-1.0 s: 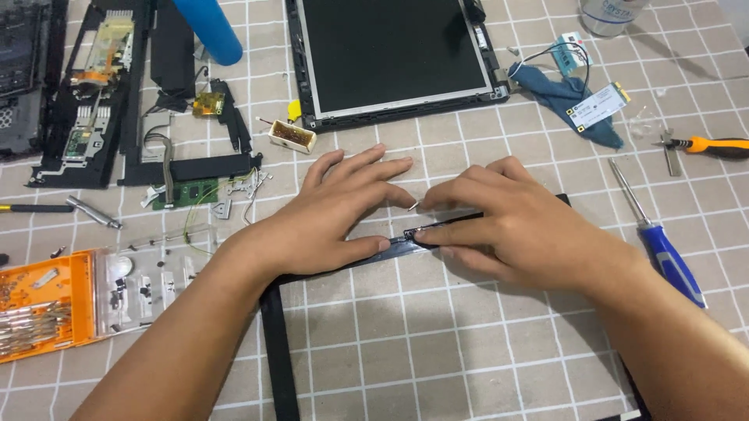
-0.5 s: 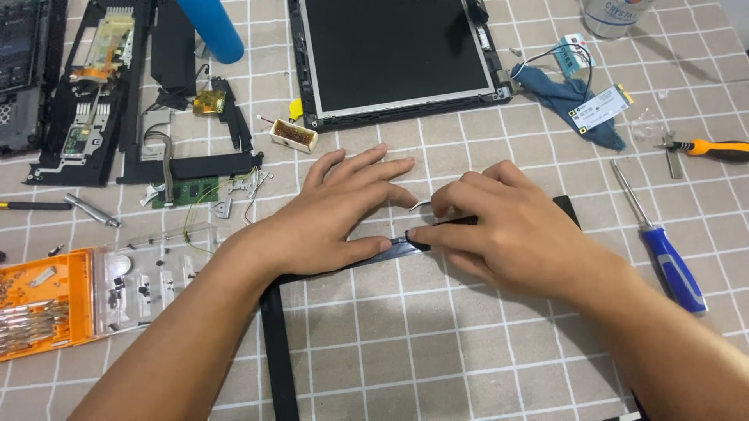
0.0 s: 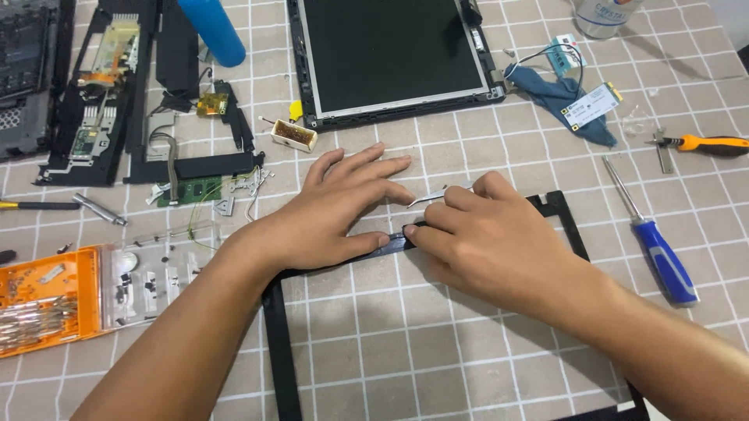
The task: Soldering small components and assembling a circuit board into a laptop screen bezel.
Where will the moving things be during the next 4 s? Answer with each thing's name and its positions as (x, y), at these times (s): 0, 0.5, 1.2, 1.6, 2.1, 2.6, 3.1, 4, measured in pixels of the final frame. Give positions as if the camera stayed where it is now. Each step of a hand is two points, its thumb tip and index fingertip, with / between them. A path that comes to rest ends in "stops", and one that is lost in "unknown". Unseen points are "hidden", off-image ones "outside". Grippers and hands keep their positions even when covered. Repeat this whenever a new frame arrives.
narrow black circuit board strip: (419, 226) (416, 229) (428, 225) (426, 225) (443, 224) stops
left hand: (385, 242)/(408, 208) (385, 242)/(408, 207) (385, 242)/(408, 207) (384, 243)/(408, 211) (384, 241)/(412, 207) (400, 237)/(417, 195) (403, 233)/(419, 192) (398, 238)/(420, 191)
right hand: (426, 249)/(423, 234) (433, 245)/(415, 232) (436, 231)/(414, 231) (418, 257)/(417, 244) (447, 260)/(413, 233) (446, 262)/(414, 239) (428, 248)/(419, 235) (446, 256)/(419, 236)

